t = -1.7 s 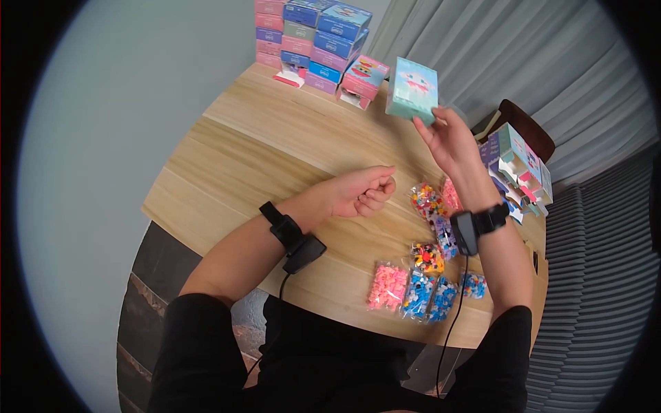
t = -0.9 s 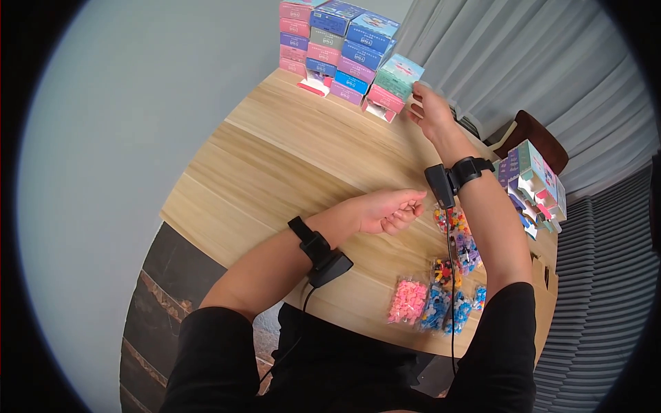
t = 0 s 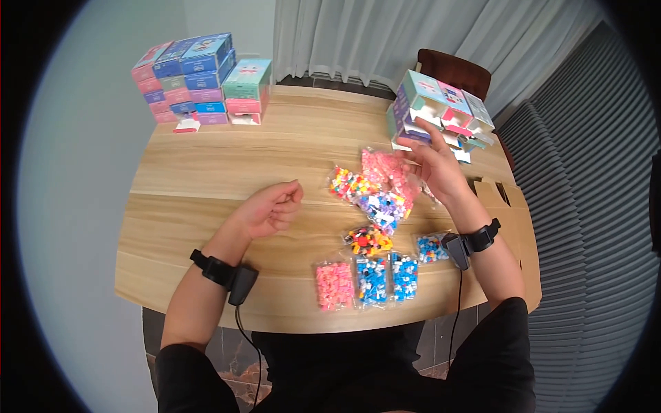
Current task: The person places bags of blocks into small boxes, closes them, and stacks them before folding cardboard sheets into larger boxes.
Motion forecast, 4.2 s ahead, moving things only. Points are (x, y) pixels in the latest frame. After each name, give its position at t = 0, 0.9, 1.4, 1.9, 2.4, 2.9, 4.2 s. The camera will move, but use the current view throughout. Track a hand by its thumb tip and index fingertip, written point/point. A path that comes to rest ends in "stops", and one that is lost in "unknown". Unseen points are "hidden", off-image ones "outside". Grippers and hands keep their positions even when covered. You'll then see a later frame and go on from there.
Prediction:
mint green toy box: (424, 94) (418, 101) (350, 180) (320, 209) (338, 214) (376, 210) (377, 205)
bag of pink blocks: (335, 284) (335, 284) (335, 284) (335, 284) (335, 284) (335, 288) (294, 269)
left hand: (294, 182)/(292, 200) (296, 185)/(295, 198) (296, 182)/(319, 184) (302, 216)/(320, 193) (308, 243)/(331, 218) (325, 274)/(327, 263) (314, 272)/(328, 252)
right hand: (415, 146)/(416, 122) (420, 149)/(418, 121) (392, 205)/(393, 196) (373, 186)/(364, 175) (359, 218)/(360, 174) (405, 213)/(400, 170) (410, 204)/(394, 173)

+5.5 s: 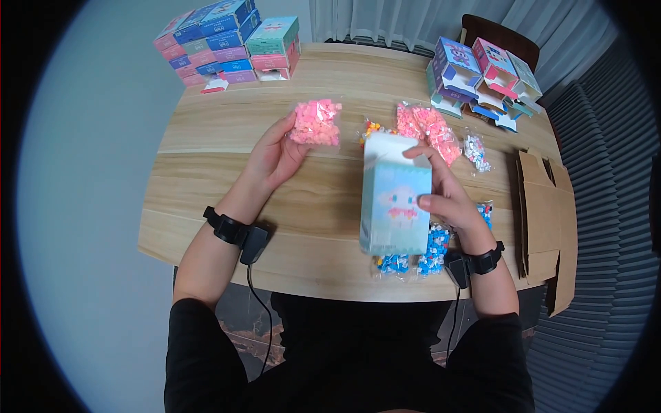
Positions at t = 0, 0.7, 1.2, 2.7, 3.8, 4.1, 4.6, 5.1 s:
mint green toy box: (396, 204) (376, 230) (376, 230) (375, 227) (373, 224) (374, 227) (350, 202) (360, 183)
bag of pink blocks: (316, 123) (359, 170) (356, 169) hidden hidden hidden hidden hidden
left hand: (289, 111)/(313, 105) (338, 161)/(335, 158) (336, 150)/(338, 155) (339, 175)/(353, 172) (344, 185)/(359, 182) (341, 195)/(362, 189) (336, 159)/(342, 159) (322, 137)/(336, 145)
right hand: (415, 200)/(409, 156) (395, 222)/(386, 176) (393, 221)/(385, 175) (392, 215)/(375, 180) (390, 212)/(382, 169) (390, 213)/(378, 182) (397, 203)/(384, 164) (390, 212)/(384, 156)

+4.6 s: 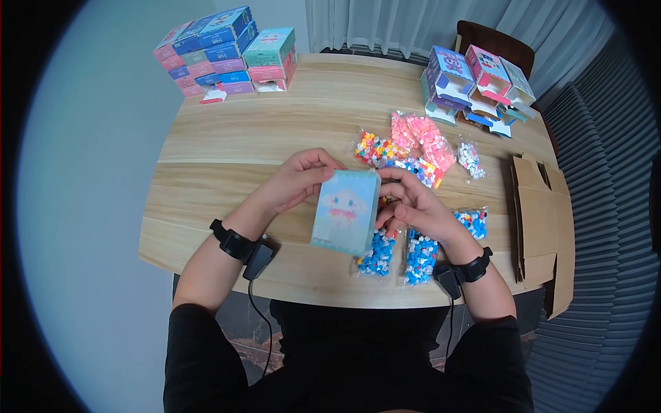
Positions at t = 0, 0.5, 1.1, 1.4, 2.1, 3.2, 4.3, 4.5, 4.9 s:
mint green toy box: (346, 212) (356, 193) (369, 108) (308, 33) (270, 32) stops
left hand: (331, 170)/(337, 169) (318, 148)/(331, 156) (295, 129)/(286, 155) (297, 130)/(284, 156) (302, 132)/(288, 157) (306, 134)/(289, 158) stops
right hand: (391, 212)/(378, 174) (384, 220)/(378, 166) (393, 152)/(384, 113) (324, 43)/(325, 45) (273, 28)/(283, 36) (431, 116)/(416, 114) (428, 167)/(427, 156) (429, 168)/(427, 156) (458, 130)/(461, 107)

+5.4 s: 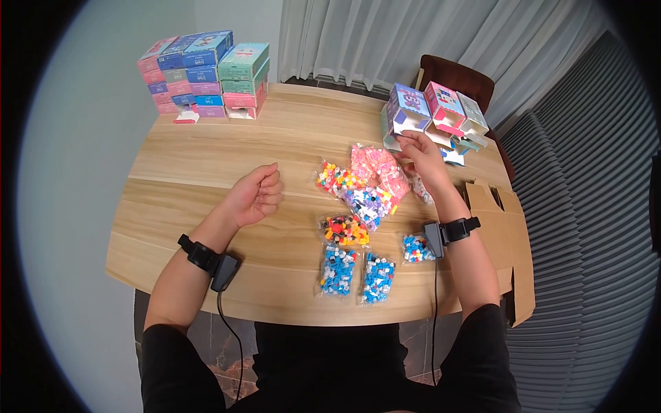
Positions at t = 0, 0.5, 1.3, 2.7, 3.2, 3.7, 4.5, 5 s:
blue-purple box with rabbit picture: (409, 107) (399, 124) (410, 210) (378, 262) stops
bag of yellow, red and black blocks: (345, 230) (345, 230) (345, 230) (354, 174) (377, 203) (374, 205) (371, 216) (373, 205)
left hand: (275, 164)/(259, 185) (275, 165)/(260, 185) (294, 182)/(292, 195) (334, 174)/(348, 138) (358, 204)/(372, 172) (357, 204)/(369, 175) (353, 209)/(374, 180) (355, 199)/(373, 164)
right hand: (404, 142)/(403, 133) (434, 144)/(440, 140) (416, 220)/(431, 176) (391, 256)/(390, 209) (387, 256)/(389, 207) (389, 255)/(388, 204) (389, 260)/(380, 215) (389, 256)/(389, 210)

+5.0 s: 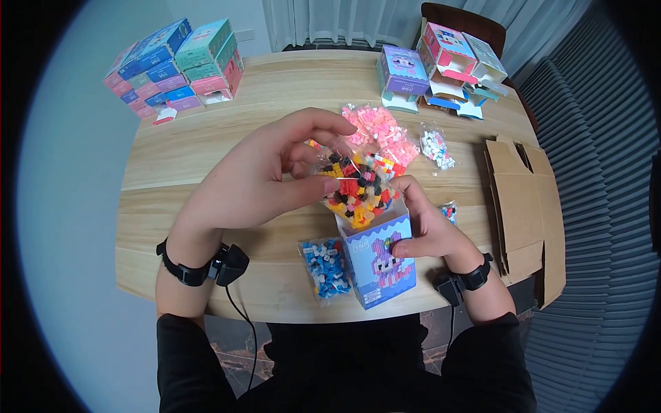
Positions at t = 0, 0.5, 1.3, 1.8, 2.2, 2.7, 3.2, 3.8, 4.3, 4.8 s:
blue-purple box with rabbit picture: (378, 257) (378, 251) (382, 252) (381, 242) (381, 237) (377, 237) (372, 241) (375, 207) (381, 176) (386, 190)
left hand: (322, 188)/(343, 135) (329, 200)/(343, 160) (358, 243)/(366, 235) (336, 191)/(352, 169) (349, 201)/(359, 184) (350, 207)/(359, 193) (350, 214)/(362, 205) (348, 178)/(358, 160) (299, 116)/(317, 125) (225, 132)/(226, 147)
right hand: (387, 249)/(383, 190) (389, 243)/(392, 182) (392, 249)/(396, 172) (398, 242)/(394, 193) (391, 230)/(399, 176) (391, 233)/(391, 171) (392, 227)/(386, 190) (409, 211)/(401, 153) (408, 205)/(403, 149) (431, 216)/(407, 154)

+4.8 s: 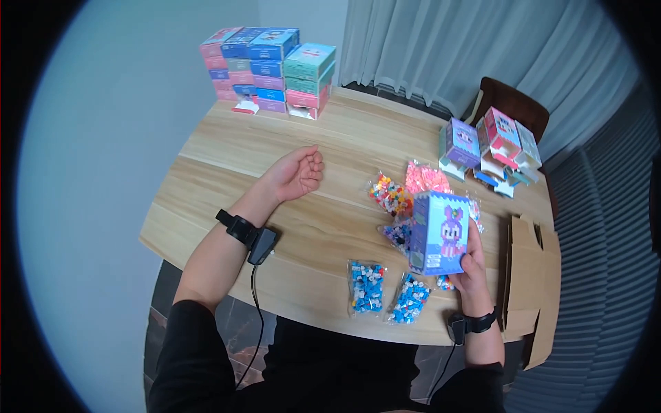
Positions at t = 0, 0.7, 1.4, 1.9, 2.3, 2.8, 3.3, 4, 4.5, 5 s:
blue-purple box with rabbit picture: (440, 233) (356, 61) (321, 45) (311, 46) stops
lavender box with cartoon picture: (462, 142) (462, 142) (462, 142) (462, 142) (462, 142) (462, 142) (462, 142) (461, 143) (465, 137) (407, 191)
left hand: (315, 147)/(313, 160) (314, 148)/(296, 169) (319, 152)/(300, 171) unknown
right hand: (469, 258)/(457, 212) (368, 58)/(371, 60) (324, 36)/(331, 49) (307, 42)/(324, 48) (303, 55)/(329, 47) (369, 193)/(365, 179) (468, 191)/(468, 180) (455, 166)/(468, 148) (470, 161)/(480, 148) (431, 228)/(435, 200)

